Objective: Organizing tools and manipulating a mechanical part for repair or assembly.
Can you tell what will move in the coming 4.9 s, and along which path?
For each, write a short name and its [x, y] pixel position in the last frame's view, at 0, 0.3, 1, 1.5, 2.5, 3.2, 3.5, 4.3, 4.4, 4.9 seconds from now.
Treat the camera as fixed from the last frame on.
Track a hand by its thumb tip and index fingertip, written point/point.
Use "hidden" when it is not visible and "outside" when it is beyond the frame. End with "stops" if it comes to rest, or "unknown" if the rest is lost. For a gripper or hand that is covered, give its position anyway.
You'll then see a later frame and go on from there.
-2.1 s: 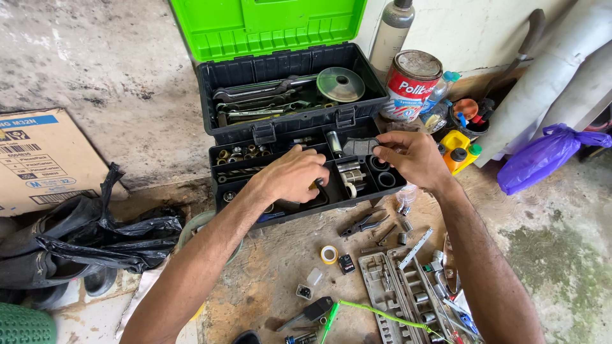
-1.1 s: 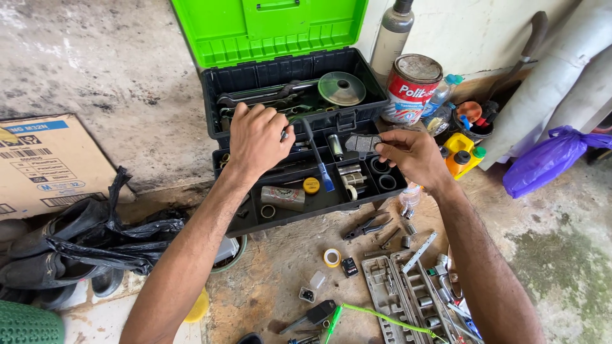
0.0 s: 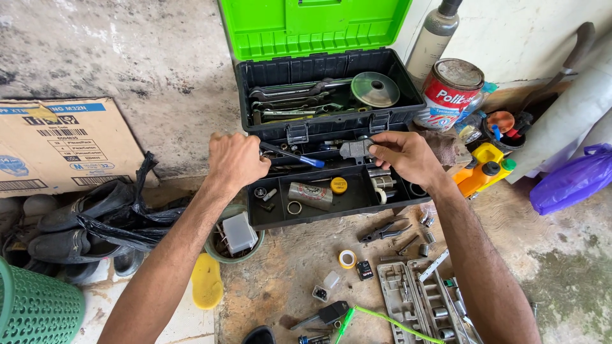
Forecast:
dark grey brake pad: [356, 149] [356, 148] [370, 166] [356, 184] [352, 194] stops
small round yellow container: [338, 184] [338, 184] [337, 185] [328, 180] [331, 185] [334, 185] [339, 179] [415, 171] stops
left hand: [257, 159]/[249, 154] [265, 162]/[251, 157] [335, 194]/[331, 182] [324, 189]/[324, 175] [327, 193]/[325, 180] [330, 195]/[327, 180] [338, 188]/[336, 174] [403, 174]/[401, 161] [404, 172]/[402, 161] [399, 171]/[398, 167]
right hand: [373, 149]/[371, 144] [374, 149]/[371, 142] [382, 156]/[381, 151] [360, 168]/[366, 162] [358, 176]/[360, 168] [348, 205]/[363, 193] [356, 180]/[358, 172] [423, 171]/[422, 163] [425, 168]/[425, 162] [419, 166]/[421, 159]

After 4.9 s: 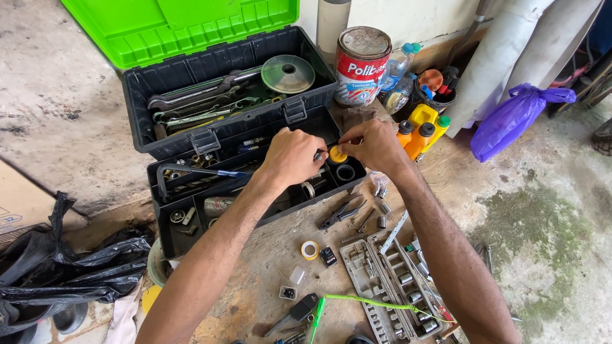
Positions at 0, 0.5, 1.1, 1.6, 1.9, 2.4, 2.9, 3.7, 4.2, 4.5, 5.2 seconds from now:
bent black tool with blue tip: [197, 171] [197, 171] [197, 171] [197, 171] [197, 171] [197, 171] [197, 171] [219, 162] [230, 139] [251, 135] [202, 86]
small black and silver cylindrical part: [318, 155] [321, 143] [299, 135] [252, 138] [237, 139] [250, 140] [250, 141] [246, 139] hidden hidden hidden
left hand: [325, 157]/[323, 153] [319, 154]/[320, 124] [300, 143]/[287, 139] [254, 151]/[243, 140] [236, 151]/[227, 139] [232, 149]/[224, 138] [229, 150]/[222, 143] [192, 154]/[196, 155] [225, 146]/[223, 137] [252, 144]/[249, 133] [189, 91]/[186, 85]
right hand: [342, 148]/[343, 140] [326, 151]/[321, 134] [311, 131]/[308, 136] [267, 143]/[264, 135] [249, 142]/[249, 132] [260, 137]/[258, 130] [261, 137]/[259, 133] [264, 136]/[258, 132] [263, 149]/[258, 123] [276, 146]/[272, 131] [223, 96]/[224, 86]

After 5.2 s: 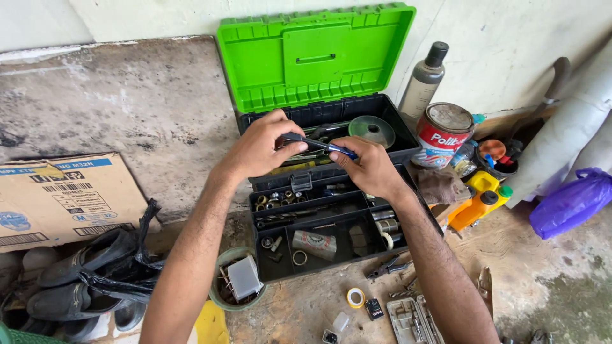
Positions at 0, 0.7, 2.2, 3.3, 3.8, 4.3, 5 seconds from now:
bent black tool with blue tip: [314, 142] [290, 134] [284, 147] [291, 165] [292, 168] [292, 167] [301, 167]
left hand: [306, 147]/[301, 140] [269, 140]/[273, 131] [266, 150]/[267, 143] [268, 167]/[272, 161] [263, 176]/[267, 171] [260, 174]/[263, 171] [283, 175]/[284, 167]
right hand: [332, 155]/[331, 145] [309, 134]/[308, 126] [305, 148]/[298, 141] [312, 159]/[306, 159] [308, 164]/[303, 159] [306, 165]/[306, 160] [316, 164]/[315, 157]

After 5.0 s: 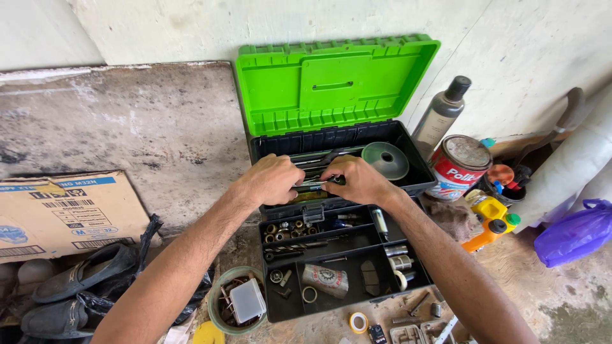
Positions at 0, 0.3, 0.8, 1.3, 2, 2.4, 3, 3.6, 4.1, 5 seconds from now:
bent black tool with blue tip: [310, 185] [328, 197] [350, 225] [357, 277] hidden hidden hidden hidden hidden hidden
left hand: [291, 195]/[293, 186] [311, 211]/[310, 200] [332, 236]/[329, 225] [333, 288]/[333, 271] outside outside outside outside outside outside
right hand: [326, 188]/[325, 180] [345, 206]/[344, 195] [368, 232]/[368, 221] [381, 284]/[371, 258] outside outside outside outside outside outside

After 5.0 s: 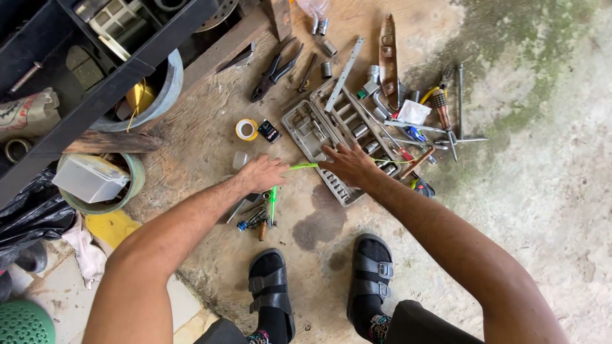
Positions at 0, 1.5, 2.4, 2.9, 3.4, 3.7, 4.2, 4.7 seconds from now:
green circuit tester with coiled cord: [274, 198] [307, 158] [284, 147] stops
silver metal bar tool with blue end: [406, 126] [406, 126] [406, 126] [406, 126] [406, 126] [406, 126] [406, 126] [392, 135]
left hand: [268, 184]/[276, 183] [300, 149]/[301, 140] [329, 160]/[342, 143] [343, 158]/[348, 136] [349, 154]/[351, 130] [342, 148]/[344, 125] [341, 154]/[348, 130] [339, 156]/[347, 138]
right hand: [341, 175]/[318, 164] [354, 158]/[348, 156] [366, 151]/[359, 145] [380, 153]/[368, 140] [381, 154]/[368, 144] [369, 160]/[372, 158] [369, 158]/[372, 161] [366, 151]/[368, 153]

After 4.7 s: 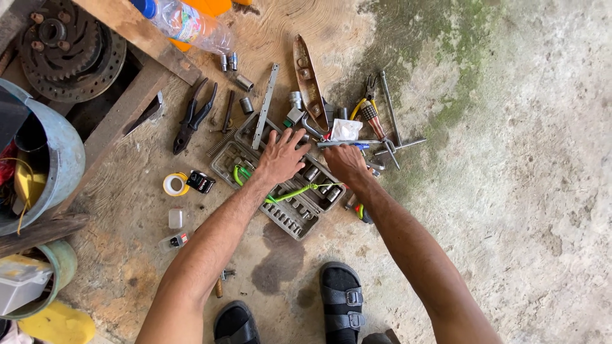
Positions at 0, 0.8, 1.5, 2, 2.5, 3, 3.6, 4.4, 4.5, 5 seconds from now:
small white plastic packet: [345, 130] [349, 126] [349, 114] stops
silver metal bar tool with blue end: [342, 143] [337, 144] [337, 139] [336, 138] [347, 130] stops
left hand: [302, 166]/[306, 146] [305, 168]/[309, 150] [299, 162]/[305, 157] [292, 166]/[306, 156] [280, 166]/[285, 156] [259, 162]/[255, 146] [232, 203]/[224, 197] [185, 218]/[190, 223] [186, 216]/[189, 222] [200, 213]/[201, 219]
right hand: [330, 154]/[332, 155] [353, 129]/[357, 122] [357, 147]/[354, 148] [348, 142]/[354, 142] [308, 136]/[313, 142] [290, 146]/[290, 146] [241, 200]/[238, 198] [202, 214]/[209, 217] [202, 215]/[209, 217] [209, 212]/[214, 212]

